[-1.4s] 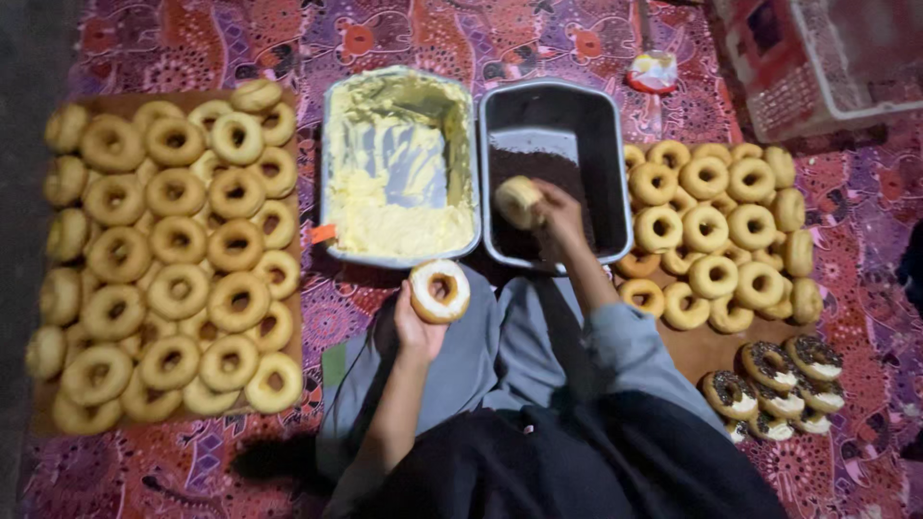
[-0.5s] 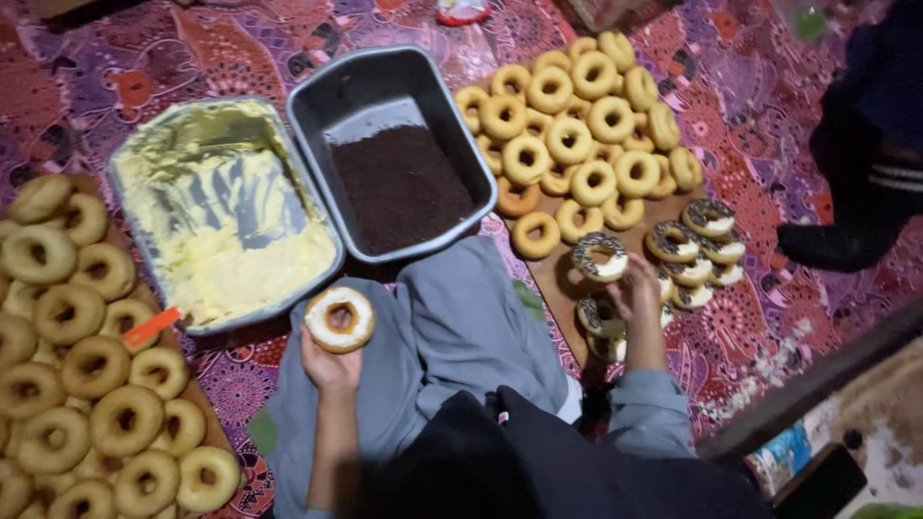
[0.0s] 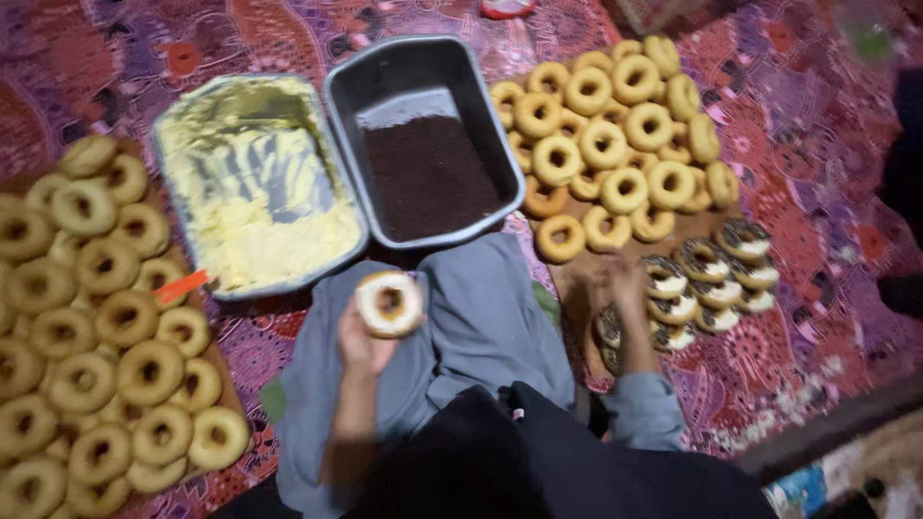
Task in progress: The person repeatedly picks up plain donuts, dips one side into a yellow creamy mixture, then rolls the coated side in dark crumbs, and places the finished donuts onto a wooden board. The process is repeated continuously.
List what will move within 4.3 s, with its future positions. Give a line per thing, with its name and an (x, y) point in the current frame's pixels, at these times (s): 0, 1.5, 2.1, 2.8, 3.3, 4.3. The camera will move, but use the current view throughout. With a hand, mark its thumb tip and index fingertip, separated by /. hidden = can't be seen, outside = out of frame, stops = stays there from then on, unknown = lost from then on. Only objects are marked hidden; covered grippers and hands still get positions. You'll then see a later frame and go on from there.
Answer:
ring donut: (388, 303) (610, 289) (602, 298) stops
ring donut: (560, 238) (560, 238) (554, 233) (518, 229) (290, 283) (344, 281)
ring donut: (607, 229) (607, 229) (607, 229) (502, 209) (311, 321) (344, 323)
left hand: (352, 298)/(384, 285) (323, 298)/(346, 285) (330, 302)/(352, 288) (352, 308)/(377, 282) (269, 336)/(294, 307) (306, 324)/(332, 302)
right hand: (608, 262)/(602, 254) (634, 301)/(641, 288) (556, 233)/(573, 236) (520, 225)/(522, 204) (299, 301)/(286, 278) (348, 313)/(330, 282)

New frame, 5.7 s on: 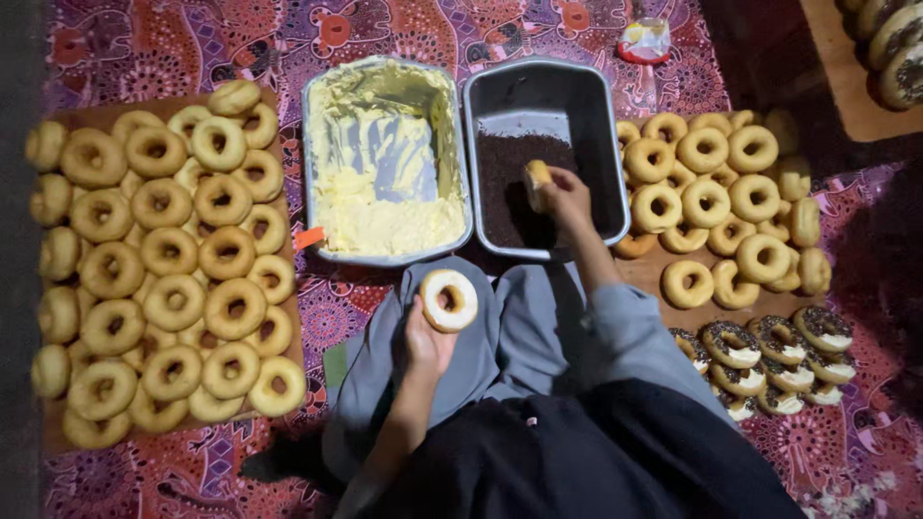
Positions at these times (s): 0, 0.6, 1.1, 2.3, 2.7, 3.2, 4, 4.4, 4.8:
ring donut: (538, 185) (618, 247) (672, 318) hidden (675, 324) stops
ring donut: (447, 300) (449, 306) (452, 301) (624, 233) (669, 284) (664, 291) stops
ring donut: (687, 284) (687, 284) (687, 284) (687, 284) (687, 284) (698, 274) (752, 267) (739, 211) (496, 256)
ring donut: (763, 258) (763, 258) (763, 258) (763, 258) (763, 258) (763, 258) (734, 276) (711, 221) (442, 270)
ring donut: (734, 285) (734, 285) (734, 285) (734, 285) (734, 285) (734, 285) (726, 288) (695, 224) (684, 209)
left hand: (414, 299)/(441, 283) (415, 301)/(439, 295) (421, 297)/(446, 285) (433, 282)/(454, 273) (431, 279)/(452, 271) (440, 281)/(461, 273) (449, 280)/(468, 271) (453, 284)/(471, 275) (441, 277)/(450, 260)
right hand: (533, 196)/(532, 179) (654, 247)/(643, 235) (698, 325)/(709, 325) (659, 235)/(647, 220) (686, 297)/(694, 282) (696, 278)/(717, 291) (744, 269)/(761, 279) (743, 212)/(761, 207) (499, 253)/(492, 224)

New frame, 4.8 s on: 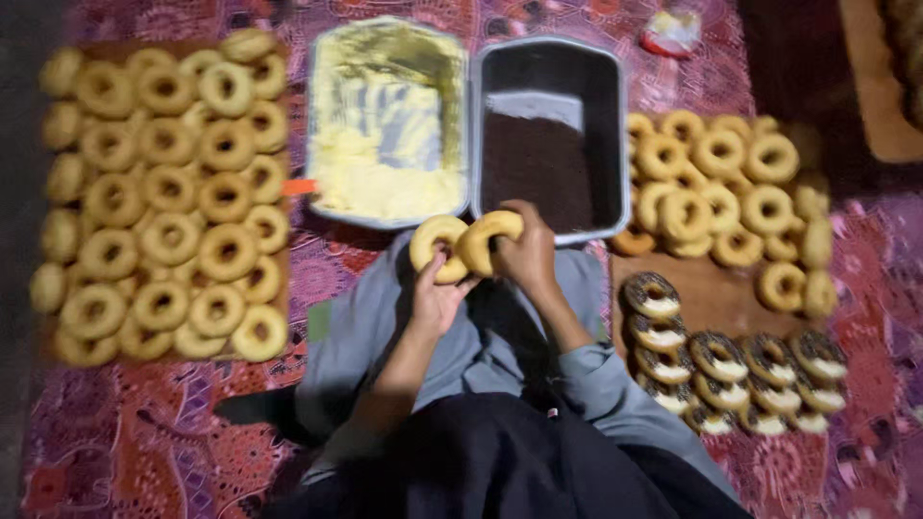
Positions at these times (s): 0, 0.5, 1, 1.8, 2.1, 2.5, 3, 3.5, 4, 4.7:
ring donut: (490, 241) (401, 192) (369, 235) (443, 243) (540, 198) (637, 241) (733, 328) stops
ring donut: (438, 248) (380, 259) (379, 265) (414, 255) (459, 282) (441, 275) (442, 272) (522, 299) (554, 206) (730, 296)
left hand: (435, 254)/(447, 239) (339, 262)/(362, 247) (354, 260)/(377, 244) (383, 243)/(415, 229) (423, 266)/(449, 259) (408, 265)/(435, 260) (409, 262)/(437, 259) (495, 271)/(521, 278) (434, 260)/(455, 255) (429, 251)/(452, 246)
right hand: (496, 239)/(493, 208) (401, 210)/(392, 195) (387, 250)/(378, 229) (465, 273)/(443, 235) (534, 204)/(536, 190) (674, 249)/(665, 230) (756, 340)/(769, 333) (544, 265)/(527, 263) (551, 208)/(554, 196) (755, 308)/(762, 301)

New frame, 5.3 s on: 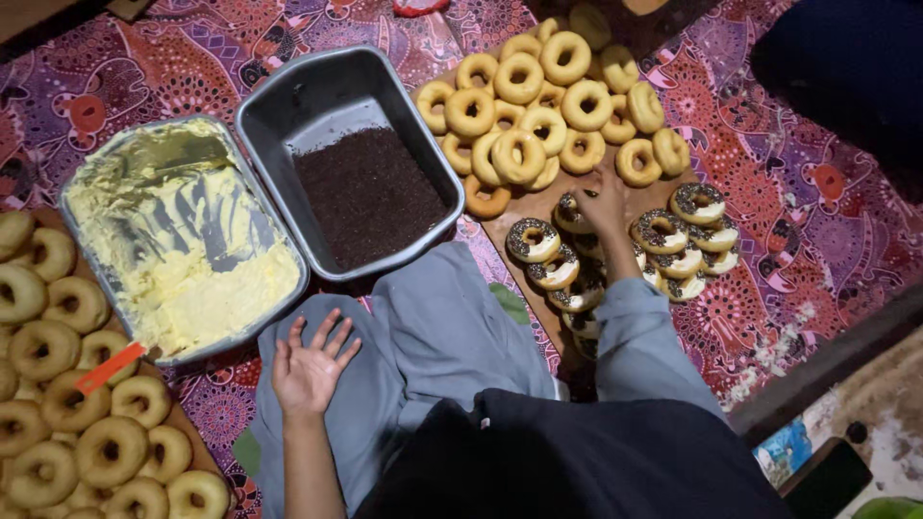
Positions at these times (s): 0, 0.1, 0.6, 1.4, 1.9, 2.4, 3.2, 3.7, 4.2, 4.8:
ring donut: (671, 151) (671, 151) (669, 152) (360, 337) (196, 293) (206, 297) (234, 361) (333, 216) (395, 204) (640, 201)
ring donut: (639, 161) (639, 161) (639, 161) (378, 339) (280, 352) (283, 335) (292, 336) (301, 328) (316, 337) (305, 334)
left hand: (278, 341)/(302, 319) (279, 341)/(302, 318) (272, 335)/(298, 313) (324, 340)/(351, 309) (190, 402)/(230, 357) (197, 378)/(224, 346) (234, 355)/(260, 321) (236, 351)/(262, 323) (266, 351)/(292, 325) (269, 348)/(295, 317)
right hand: (574, 190)/(600, 168) (578, 167)/(595, 158) (627, 193)/(638, 170) (365, 334)/(370, 311) (221, 311)/(196, 294) (217, 327)/(202, 313) (260, 365)/(224, 343) (344, 233)/(331, 208) (407, 190)/(393, 181) (660, 206)/(675, 194)

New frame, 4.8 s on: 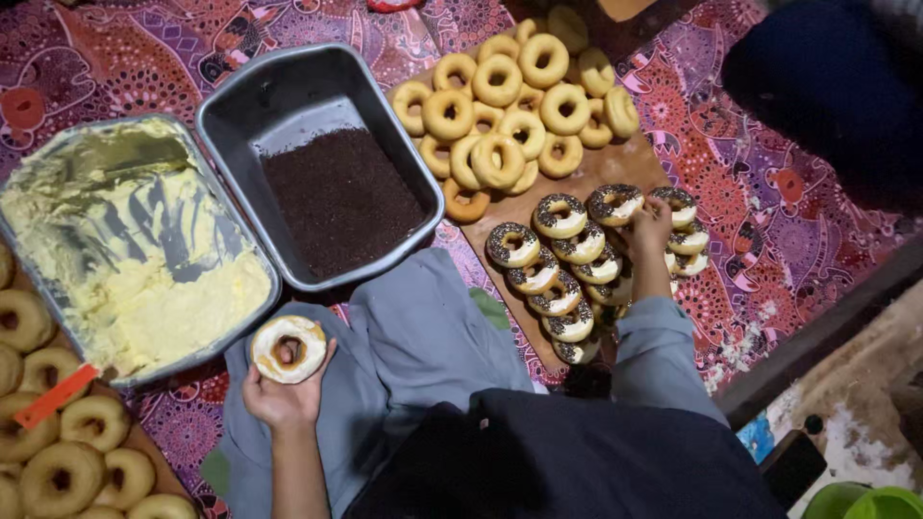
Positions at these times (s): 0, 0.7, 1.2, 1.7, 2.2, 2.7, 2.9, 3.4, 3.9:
ring donut: (616, 205) (614, 223) stops
ring donut: (288, 349) (360, 234) (376, 218) (609, 182) (593, 198) stops
left hand: (251, 365)/(278, 332) (282, 346)/(300, 328) (285, 338)/(282, 331) (324, 337)/(284, 311) (321, 329)/(291, 309) stops
right hand: (635, 210)/(649, 197) (370, 223)/(356, 218) (384, 209)/(370, 201) (630, 188)/(638, 174) (614, 239)/(641, 187) (600, 222)/(633, 169) (553, 231)/(576, 183) (512, 233)/(534, 197) (605, 112)/(634, 107)

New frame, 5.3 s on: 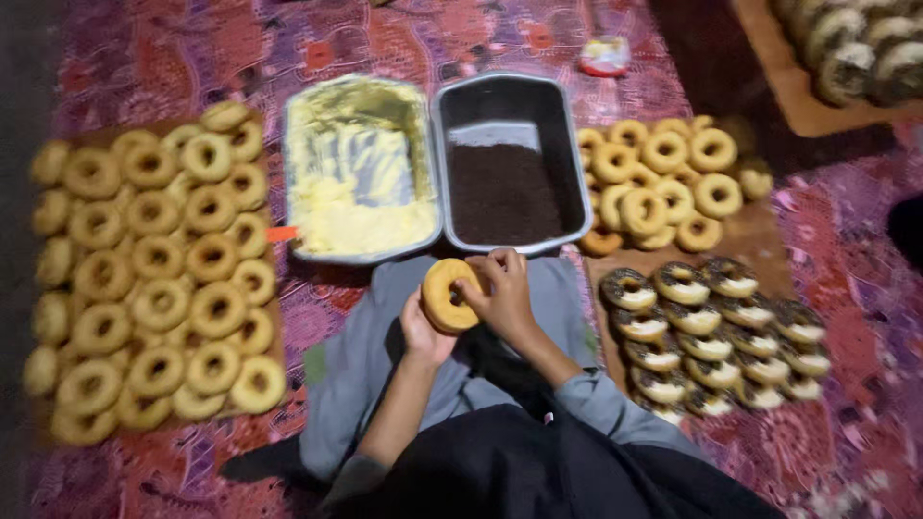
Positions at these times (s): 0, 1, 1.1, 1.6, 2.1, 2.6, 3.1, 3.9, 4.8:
ring donut: (451, 293) (349, 228) (323, 269) (379, 242) (419, 261) (433, 268) (433, 274) (487, 208) (785, 315)
ring donut: (440, 310) (375, 294) (366, 303) (384, 279) (405, 283) (409, 286) (409, 289) (420, 300) (396, 293)
left hand: (418, 289)/(442, 272) (322, 301)/(339, 280) (321, 296)/(340, 276) (339, 287)/(358, 265) (385, 281)/(405, 262) (394, 284)/(413, 266) (396, 285)/(419, 270) (385, 295)/(406, 282) (376, 286)/(393, 279)
right hand: (461, 285)/(467, 266) (354, 254)/(347, 236) (351, 280)/(338, 261) (391, 282)/(379, 255) (419, 297)/(416, 260) (427, 303)/(427, 265) (430, 315)/(428, 281) (489, 220)/(490, 204) (805, 326)/(803, 319)

